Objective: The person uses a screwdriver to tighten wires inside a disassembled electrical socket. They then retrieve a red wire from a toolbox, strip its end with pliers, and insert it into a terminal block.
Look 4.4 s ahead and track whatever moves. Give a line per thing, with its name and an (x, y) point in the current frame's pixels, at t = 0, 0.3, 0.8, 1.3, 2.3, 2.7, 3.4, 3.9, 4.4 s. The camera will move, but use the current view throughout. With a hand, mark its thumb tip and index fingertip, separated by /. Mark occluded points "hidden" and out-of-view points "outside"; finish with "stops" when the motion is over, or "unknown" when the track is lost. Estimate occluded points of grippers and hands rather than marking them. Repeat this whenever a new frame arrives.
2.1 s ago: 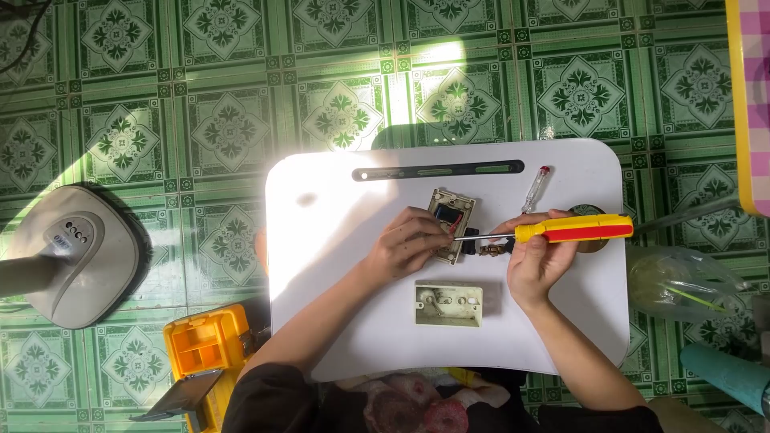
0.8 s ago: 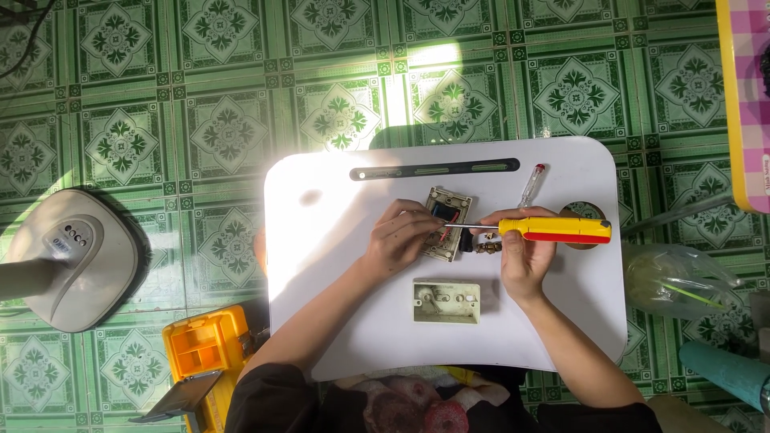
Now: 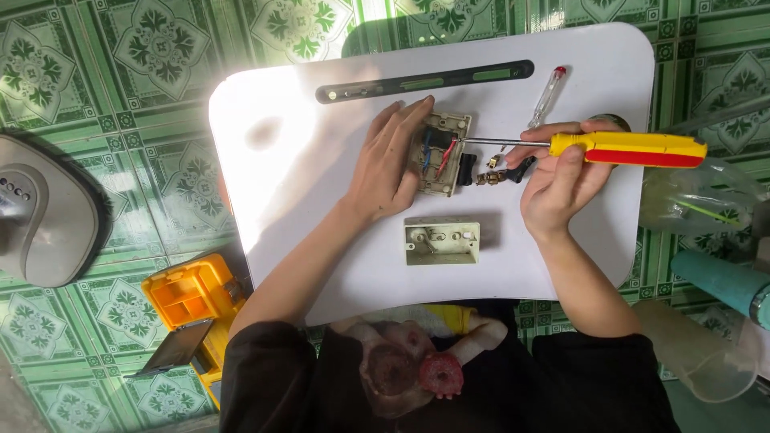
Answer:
yellow and red screwdriver: (605, 148) (615, 146) (621, 144) (538, 189) (506, 178) (501, 178) (500, 161) (568, 178) (620, 178)
beige socket faceplate: (439, 153) (445, 143) (454, 138) (462, 144) (461, 141) (461, 143) (463, 142) (461, 150) (462, 150)
black socket module with red and blue wires: (438, 140) (439, 130) (433, 138) (439, 148) (435, 153) (435, 155) (435, 155) (438, 151) (440, 151)
left hand: (407, 162)/(430, 96) (414, 163)/(423, 113) (426, 167)/(444, 111) (437, 161)/(453, 123) (435, 163)/(452, 128) (435, 164)/(453, 130) (435, 165)/(452, 128) (439, 166)/(449, 127) (442, 161)/(450, 127)
right hand: (584, 147)/(590, 122) (587, 144)/(596, 118) (586, 146)/(595, 122) (491, 188)/(521, 159) (465, 176)/(460, 158) (452, 176)/(454, 166) (458, 169)/(458, 155) (485, 168)/(486, 161) (522, 182)/(528, 162)

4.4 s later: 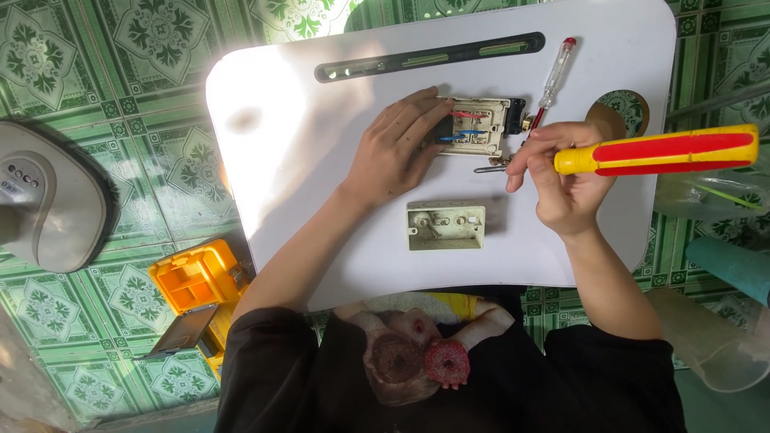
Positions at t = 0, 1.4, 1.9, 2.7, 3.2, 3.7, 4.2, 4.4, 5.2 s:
yellow and red screwdriver: (632, 155) (535, 195) (523, 193) (508, 191) (502, 192) (504, 190) (506, 188) (508, 188) (476, 235)
black socket module with red and blue wires: (443, 127) (447, 119) (438, 133) (409, 158) (395, 182) (397, 180) (434, 139) stops
left hand: (445, 138)/(453, 101) (449, 133)/(456, 92) (434, 147)/(439, 113) (402, 174)/(419, 136) (387, 194)/(401, 163) (392, 193)/(405, 163) (443, 157)/(437, 117) (441, 153)/(441, 120) (433, 156)/(439, 110)
right hand: (528, 160)/(534, 138) (512, 199)/(526, 177) (506, 199)/(526, 178) (507, 203)/(526, 178) (506, 203)/(526, 176) (507, 203)/(528, 176) (507, 203)/(528, 175) (506, 203)/(527, 174) (512, 204)/(537, 170)

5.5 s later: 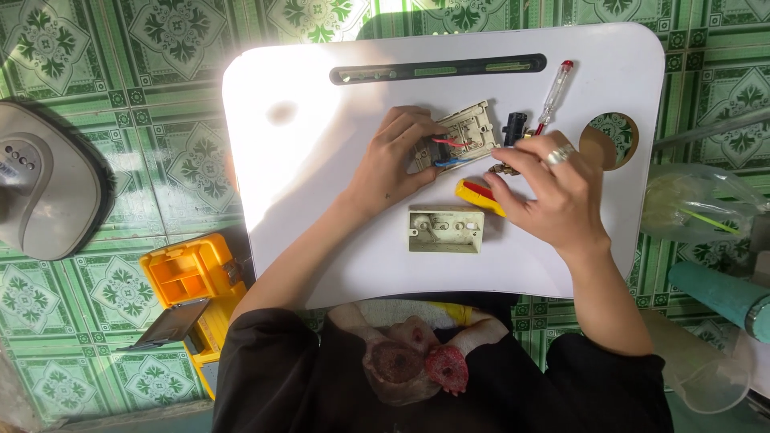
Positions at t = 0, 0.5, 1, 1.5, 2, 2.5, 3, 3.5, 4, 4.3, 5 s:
beige socket faceplate: (457, 137) (457, 137) (457, 137) (457, 137) (457, 137) (457, 137) (457, 137) (444, 154) (443, 134) (451, 134) (467, 124)
black socket module with red and blue wires: (439, 150) (422, 127) (428, 143) (430, 144) (435, 153) (430, 171) (436, 177) (480, 154) (485, 156) (447, 163) (450, 157)
left hand: (440, 162)/(446, 129) (429, 153)/(429, 102) (417, 170)/(432, 125) (428, 169)/(431, 124) (438, 180)/(428, 126) (435, 203)/(424, 163) (437, 195)/(437, 182) (450, 190)/(429, 113) (444, 170)/(425, 112) (446, 173)/(419, 109) (450, 186)/(445, 124)
right hand: (486, 168)/(493, 152) (464, 161)/(459, 149) (432, 184)/(423, 162) (435, 188)/(426, 167) (443, 186)/(433, 173) (434, 190)/(438, 179) (431, 185)/(445, 171) (464, 157)/(483, 139) (469, 164)/(486, 137) (443, 177)/(457, 150) (451, 162)/(455, 145)

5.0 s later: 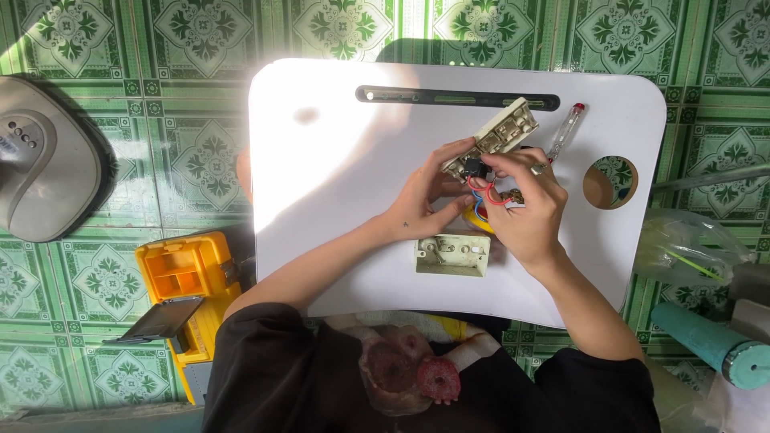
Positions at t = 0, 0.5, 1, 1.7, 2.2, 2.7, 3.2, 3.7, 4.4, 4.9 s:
yellow and red screwdriver: (481, 221) (481, 221) (481, 221) (481, 221) (481, 221) (481, 221) (513, 226) (549, 218) (543, 198) (602, 178)
beige socket faceplate: (492, 140) (491, 142) (488, 148) (473, 168) (479, 166) (481, 160) (482, 166) (475, 176) stops
black socket module with red and blue wires: (475, 167) (472, 162) (470, 163) (451, 173) (455, 171) (452, 166) (452, 163) (451, 167) (456, 162) (458, 163)
left hand: (467, 197)/(471, 138) (466, 187)/(471, 138) (464, 190)/(468, 133) (457, 200)/(462, 136) (438, 192)/(461, 140) (448, 179)/(460, 148) (447, 179)/(448, 141) (449, 186)/(445, 145) (448, 181)/(449, 143) (452, 186)/(456, 154)
right hand: (475, 173)/(482, 156) (477, 172)/(478, 154) (480, 173)/(480, 162) (474, 193)/(463, 161) (481, 195)/(473, 161) (472, 190)/(456, 157) (503, 229)/(508, 212) (525, 230)/(529, 190) (550, 192)/(571, 166) (616, 176)/(647, 138)

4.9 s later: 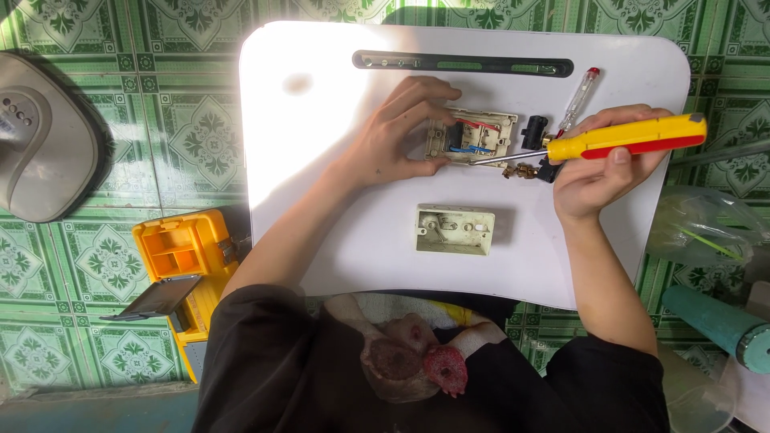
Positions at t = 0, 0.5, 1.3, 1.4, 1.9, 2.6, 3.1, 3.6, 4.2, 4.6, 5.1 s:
yellow and red screwdriver: (604, 142) (610, 147) (601, 158) (599, 158) (579, 179) (565, 169) (555, 166) (521, 173) (527, 153) (519, 154) (520, 151)
left hand: (448, 159)/(452, 125) (468, 186)/(459, 168) (465, 177)/(456, 168) (464, 175)/(452, 168) (456, 162)/(447, 158) (444, 156)/(450, 134) (438, 154)/(455, 135) (452, 148)/(454, 135) (447, 152)/(450, 137) (446, 154)/(448, 140) (440, 162)/(450, 142)
right hand: (619, 148)/(654, 107) (626, 154)/(658, 113) (611, 168)/(638, 130) (610, 169)/(630, 133) (580, 197)/(612, 162) (552, 184)/(598, 146) (532, 176)/(581, 144) (494, 189)/(527, 155) (475, 168)/(490, 144) (474, 161)/(476, 138) (489, 164)/(576, 91)

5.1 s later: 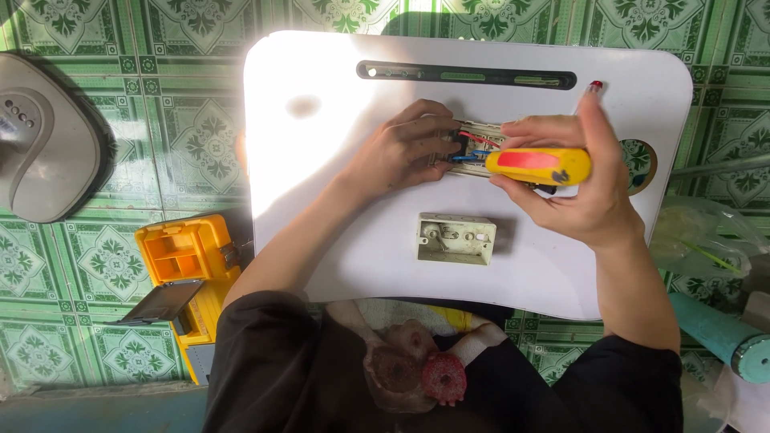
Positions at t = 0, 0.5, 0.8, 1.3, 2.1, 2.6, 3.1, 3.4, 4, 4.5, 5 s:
yellow and red screwdriver: (529, 164) (518, 172) (511, 163) (502, 173) (502, 172) (506, 174) (507, 176) (510, 176) (517, 177) (516, 173) (509, 175)
right hand: (494, 171)/(585, 103) (498, 201)/(527, 173) (499, 177)/(513, 176) (487, 195)/(505, 178) (491, 195)/(507, 178) (527, 186)/(517, 181) (517, 198)/(520, 186) (506, 196)/(522, 191) (501, 205)/(539, 192) (501, 204)/(537, 188) (490, 205)/(518, 197)

